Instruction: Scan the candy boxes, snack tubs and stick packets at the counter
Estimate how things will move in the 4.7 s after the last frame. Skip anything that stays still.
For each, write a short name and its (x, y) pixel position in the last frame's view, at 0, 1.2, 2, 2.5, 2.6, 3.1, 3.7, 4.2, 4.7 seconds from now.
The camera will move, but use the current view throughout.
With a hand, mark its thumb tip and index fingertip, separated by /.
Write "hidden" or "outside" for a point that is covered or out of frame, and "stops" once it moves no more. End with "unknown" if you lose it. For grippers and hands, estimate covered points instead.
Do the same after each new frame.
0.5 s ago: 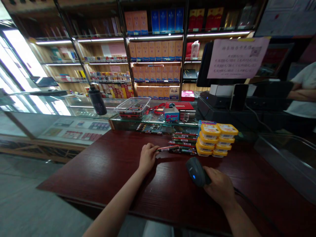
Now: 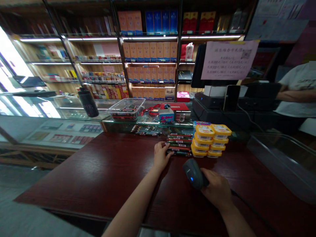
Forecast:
gray handheld barcode scanner: (194, 173) (193, 176) (191, 176) (190, 174) (186, 175) (176, 178) (176, 180) (202, 175) (206, 174)
green and red stick packet: hidden (148, 135) (146, 140) (148, 153) (149, 154) (149, 156) (150, 156) (159, 154) (176, 156)
green and red stick packet: (179, 154) (179, 154) (179, 154) (179, 154) (179, 154) (179, 154) (179, 154) (179, 154) (177, 173)
red and green stick packet: hidden (168, 166) (168, 166) (168, 166) (168, 166) (168, 166) (168, 166) (168, 166) (177, 167)
left hand: (171, 152)/(170, 144) (141, 136)/(142, 133) (140, 142)/(139, 145) (144, 159)/(142, 159) (144, 161)/(143, 161) (142, 163)/(143, 160) (142, 164)/(143, 160) (147, 158)/(150, 154) (173, 176)/(165, 154)
right hand: (202, 179)/(198, 172) (202, 182)/(197, 173) (200, 182)/(195, 173) (196, 184)/(192, 175) (189, 186)/(187, 178) (172, 192)/(171, 179) (174, 193)/(174, 182) (200, 185)/(202, 179) (205, 185)/(206, 177)

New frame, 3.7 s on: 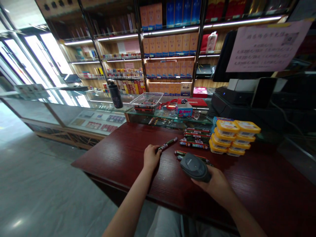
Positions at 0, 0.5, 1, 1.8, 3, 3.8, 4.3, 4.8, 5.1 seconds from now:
gray handheld barcode scanner: (195, 167) (221, 166) (226, 166) (222, 166) (206, 169) (188, 169) (190, 166) (197, 165) (197, 166)
green and red stick packet: (167, 144) (177, 143) (193, 148) (194, 149) hidden hidden hidden hidden hidden
green and red stick packet: (188, 160) (188, 160) (195, 161) (193, 155) (165, 151) (162, 149) (162, 148) (164, 139) (165, 132)
red and green stick packet: (184, 154) (184, 154) (195, 156) (196, 152) (191, 152) stops
left hand: (161, 150)/(161, 147) (166, 146)/(169, 143) (189, 165)/(182, 145) (183, 156)/(181, 141) (156, 154)/(156, 150) (154, 155)/(156, 153) (154, 155)/(156, 151) (158, 140)/(160, 139) (162, 132)/(163, 132)
right hand: (193, 177)/(191, 169) (219, 175)/(220, 170) (225, 176)/(225, 169) (221, 175)/(221, 170) (203, 179)/(203, 171) (185, 180)/(184, 175) (189, 176)/(189, 169) (204, 171)/(201, 163) (206, 172)/(200, 163)

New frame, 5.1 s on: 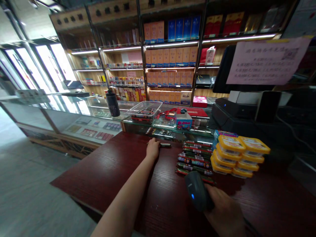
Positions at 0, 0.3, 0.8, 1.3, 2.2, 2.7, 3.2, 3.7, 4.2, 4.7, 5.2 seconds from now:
gray handheld barcode scanner: (198, 191) (203, 186) (208, 182) (205, 185) (202, 197) (199, 199) (208, 187) (207, 189) (209, 187) (207, 190) (199, 190)
green and red stick packet: hidden hidden hidden hidden hidden hidden hidden (193, 167) (193, 167) (179, 175) (166, 166)
red and green stick packet: (188, 173) (188, 173) (192, 179) (176, 177) (169, 177) (169, 176) (161, 160) (164, 145) (161, 141) stops
left hand: (159, 145)/(161, 145) (163, 147)/(165, 142) (181, 176)/(183, 173) (164, 174)/(164, 171) (163, 177)/(159, 179) (164, 178)/(162, 177) (153, 159)/(153, 159) (163, 150)/(163, 142) (182, 164)/(184, 159) (165, 176)/(169, 173) (154, 172)/(156, 167)
right hand: (209, 200)/(202, 188) (210, 195)/(208, 183) (215, 193)/(214, 182) (211, 196)/(210, 187) (199, 211)/(200, 204) (198, 212)/(198, 203) (213, 197)/(213, 185) (215, 199)/(212, 187) (215, 195)/(215, 186) (217, 202)/(213, 190) (199, 204)/(199, 194)

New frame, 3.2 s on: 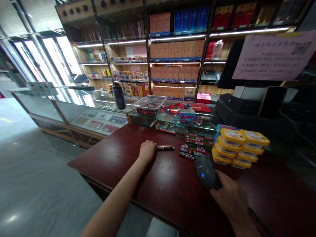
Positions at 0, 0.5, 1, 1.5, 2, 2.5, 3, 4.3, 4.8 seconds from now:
gray handheld barcode scanner: (207, 172) (206, 174) (208, 172) (206, 175) (199, 174) (194, 177) (205, 172) stops
red and green stick packet: hidden hidden (196, 154) (196, 154) (196, 154) (196, 154) (196, 154) (191, 153) (184, 155)
green and red stick packet: hidden (194, 156) (194, 155) (181, 162) (169, 154) (168, 153) (163, 154) (165, 134) (165, 134)
red and green stick packet: (164, 148) (168, 136) (165, 132) stops
left hand: (157, 148)/(157, 148) (166, 140)/(167, 133) (184, 153)/(186, 148) (167, 163)/(172, 160) (158, 159)/(160, 155) (159, 157)/(160, 154) (152, 157)/(155, 153) (181, 150)/(184, 147) (174, 156)/(173, 157)
right hand: (211, 180)/(212, 171) (213, 182)/(211, 173) (213, 179)/(213, 171) (214, 184)/(212, 175) (198, 185)/(199, 177) (191, 189)/(191, 185) (208, 180)/(207, 172) (211, 179)/(210, 171) (212, 180)/(212, 173)

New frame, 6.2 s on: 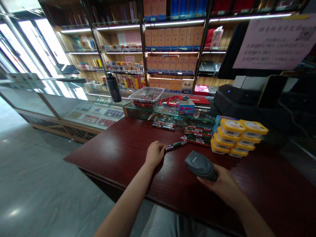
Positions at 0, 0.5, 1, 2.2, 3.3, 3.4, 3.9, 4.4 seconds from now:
gray handheld barcode scanner: (200, 166) (204, 162) (203, 162) (203, 162) (207, 159) (206, 160) stops
red and green stick packet: (175, 145) (167, 142) (166, 131) (163, 128) stops
dark green stick packet: (195, 141) (195, 141) (195, 141) (175, 143) (174, 143) (173, 143) (166, 132) (163, 131)
left hand: (166, 147)/(167, 148) (156, 142)/(157, 143) (163, 136)/(164, 130) (167, 146)/(168, 146) (167, 148)/(167, 146) (163, 145)/(163, 144) (165, 137)/(166, 131) (164, 137)/(165, 131)
right hand: (199, 174)/(198, 168) (209, 169)/(209, 161) (208, 170)/(208, 162) (208, 170)/(207, 165) (211, 166)/(211, 160) (211, 167)/(211, 161) stops

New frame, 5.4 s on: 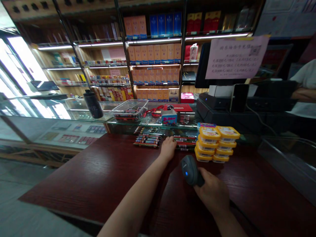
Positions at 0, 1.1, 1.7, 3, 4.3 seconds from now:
gray handheld barcode scanner: (191, 170) (190, 179) (191, 176) (191, 173) (193, 176)
red and green stick packet: (182, 149) (164, 159) (164, 157) (144, 149) (144, 149)
dark green stick packet: hidden (182, 151) (182, 151) (180, 150) (170, 156)
left hand: (175, 146)/(176, 146) (160, 165)/(158, 168) (157, 163)/(157, 161) (167, 150)/(171, 148) (165, 162)/(163, 166)
right hand: (197, 179)/(196, 172) (194, 190)/(192, 182) (195, 185)/(194, 178) (197, 181)/(196, 175) (195, 186)/(195, 181)

